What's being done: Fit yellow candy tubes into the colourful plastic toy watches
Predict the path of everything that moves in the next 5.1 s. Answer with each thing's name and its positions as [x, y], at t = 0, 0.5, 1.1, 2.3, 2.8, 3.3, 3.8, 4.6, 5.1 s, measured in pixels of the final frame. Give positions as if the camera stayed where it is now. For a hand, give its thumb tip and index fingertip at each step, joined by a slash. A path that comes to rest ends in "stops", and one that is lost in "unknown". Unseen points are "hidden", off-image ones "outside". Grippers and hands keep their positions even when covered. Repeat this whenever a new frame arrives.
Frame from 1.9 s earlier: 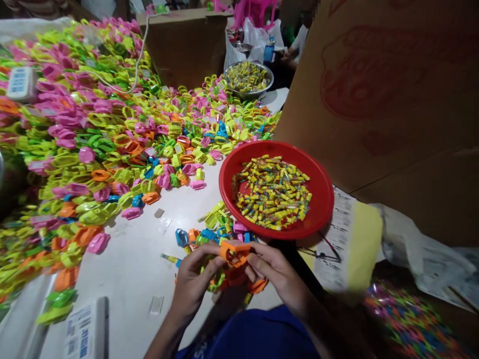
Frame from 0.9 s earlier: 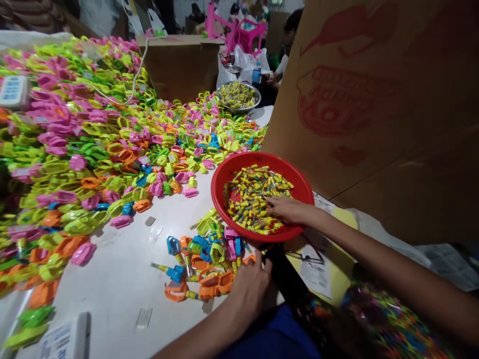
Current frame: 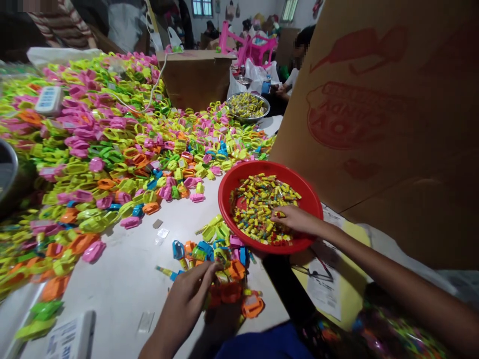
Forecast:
handful of yellow candy tubes: hidden [264, 231] [261, 237] [252, 262] [252, 258] [252, 261] [252, 262] [250, 261] [241, 262]
blue toy watch: hidden hidden [202, 250] [212, 247] [209, 246] [221, 255] hidden hidden hidden
left hand: [217, 266]/[223, 275] [213, 254]/[223, 278] [245, 256]/[246, 245] [219, 279]/[244, 253] [201, 267]/[201, 227] [212, 275]/[221, 248] [214, 269]/[230, 246] [220, 280]/[235, 253] [163, 198]/[157, 189]
right hand: [268, 222]/[270, 218] [257, 237]/[256, 231] [254, 238]/[249, 224] [241, 257]/[234, 256] [238, 259]/[233, 254] [235, 256]/[231, 258] [233, 259]/[226, 253] [234, 261]/[233, 258] [227, 262]/[226, 258]

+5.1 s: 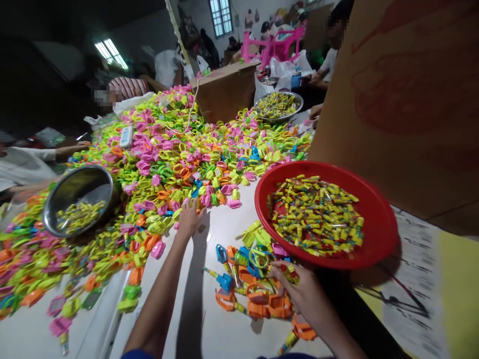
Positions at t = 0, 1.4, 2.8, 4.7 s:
handful of yellow candy tubes: [288, 272] [320, 278] [298, 278] [295, 274]
left hand: [205, 205]/[199, 197] [260, 277]/[265, 253] [251, 275]/[265, 262] unknown
right hand: [272, 270]/[270, 266] [284, 270]/[273, 266] [270, 282]/[271, 272] [272, 267]/[270, 282]

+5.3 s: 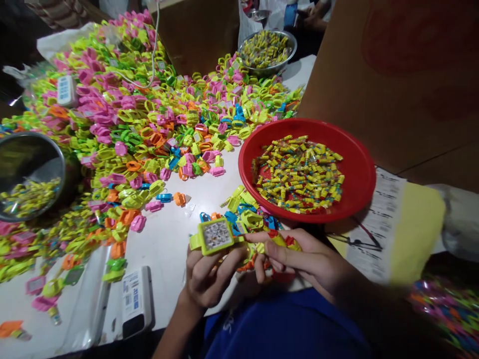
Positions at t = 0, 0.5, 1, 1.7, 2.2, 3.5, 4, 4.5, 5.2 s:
handful of yellow candy tubes: [284, 243] [284, 244] [278, 241] [280, 225] hidden [274, 232] [275, 236] [258, 238] hidden
yellow-green toy watch: [216, 236] [215, 244] [228, 252] [246, 217] hidden hidden hidden hidden hidden
yellow-green toy watch: hidden hidden hidden [192, 209] [213, 215] [235, 231] [236, 218] hidden hidden
orange toy watch: [180, 199] [180, 199] [180, 199] [180, 199] [180, 199] [180, 199] [179, 201] [221, 212] [229, 223]
left hand: [233, 258]/[242, 251] [228, 250]/[235, 253] [230, 266]/[231, 265] [200, 223]/[198, 219] [199, 218]/[199, 214] [220, 239]/[228, 237] [179, 191]/[178, 190] [212, 216]/[221, 216] [230, 243]/[241, 233]
right hand: [259, 241]/[244, 251] [257, 241]/[256, 258] [254, 243]/[245, 239] [263, 219]/[258, 224] unknown

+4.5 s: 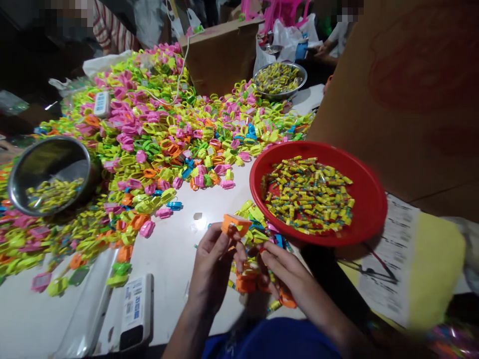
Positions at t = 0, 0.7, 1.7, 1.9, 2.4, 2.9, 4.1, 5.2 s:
orange toy watch: [235, 226] [244, 237] hidden hidden hidden hidden hidden hidden
left hand: [228, 229]/[234, 230] [242, 258]/[255, 248] [233, 262]/[246, 249] [278, 294]/[287, 282] [301, 294]/[308, 282] [296, 287]/[305, 276] [295, 225]/[287, 205] [304, 188]/[302, 190]
right hand: [259, 249]/[251, 248] [271, 250]/[254, 237] [325, 290]/[330, 270] [323, 287]/[334, 268] [314, 279]/[326, 262] [339, 297]/[329, 280] [336, 299]/[325, 273] [334, 283]/[329, 258]

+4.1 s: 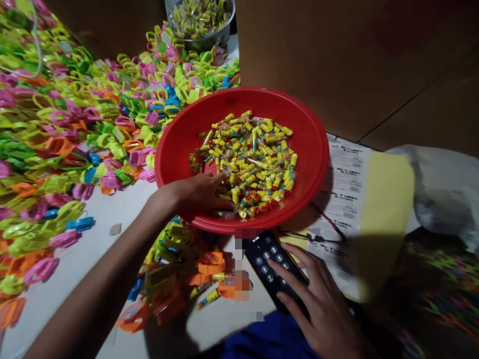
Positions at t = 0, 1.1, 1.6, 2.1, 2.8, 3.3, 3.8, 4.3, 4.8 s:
handful of yellow candy tubes: hidden hidden hidden hidden hidden [242, 182] [231, 188] [221, 194] [212, 183]
left hand: [232, 207]/[227, 182] [216, 155]/[221, 159] [202, 144]/[208, 151] [304, 331]/[285, 264] [193, 173]/[208, 165] [207, 154]/[206, 166] [195, 146]/[193, 162] [194, 144]/[193, 162] [148, 200]/[178, 200]
right hand: [283, 288]/[269, 260] [280, 269]/[271, 239] [262, 171]/[249, 167] [238, 169]/[240, 165] [232, 151]/[228, 150] [228, 190]/[249, 194] [224, 190]/[224, 192] [205, 210]/[225, 209] [205, 202]/[213, 212]

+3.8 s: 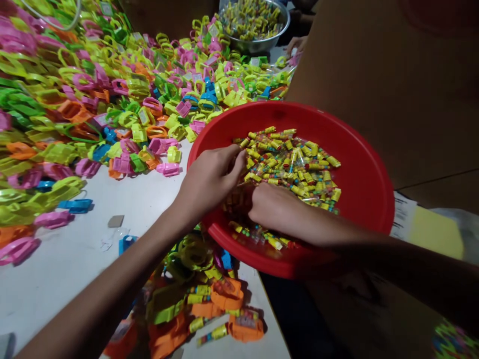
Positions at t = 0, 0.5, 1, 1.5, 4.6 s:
handful of yellow candy tubes: [262, 208] [249, 212] [264, 208] outside outside
left hand: [244, 156]/[238, 173] [245, 154]/[238, 174] [220, 231]/[243, 231] outside outside/[296, 338]
right hand: [252, 207]/[247, 207] [230, 227]/[250, 229] [251, 228]/[259, 243] outside/[281, 353] outside

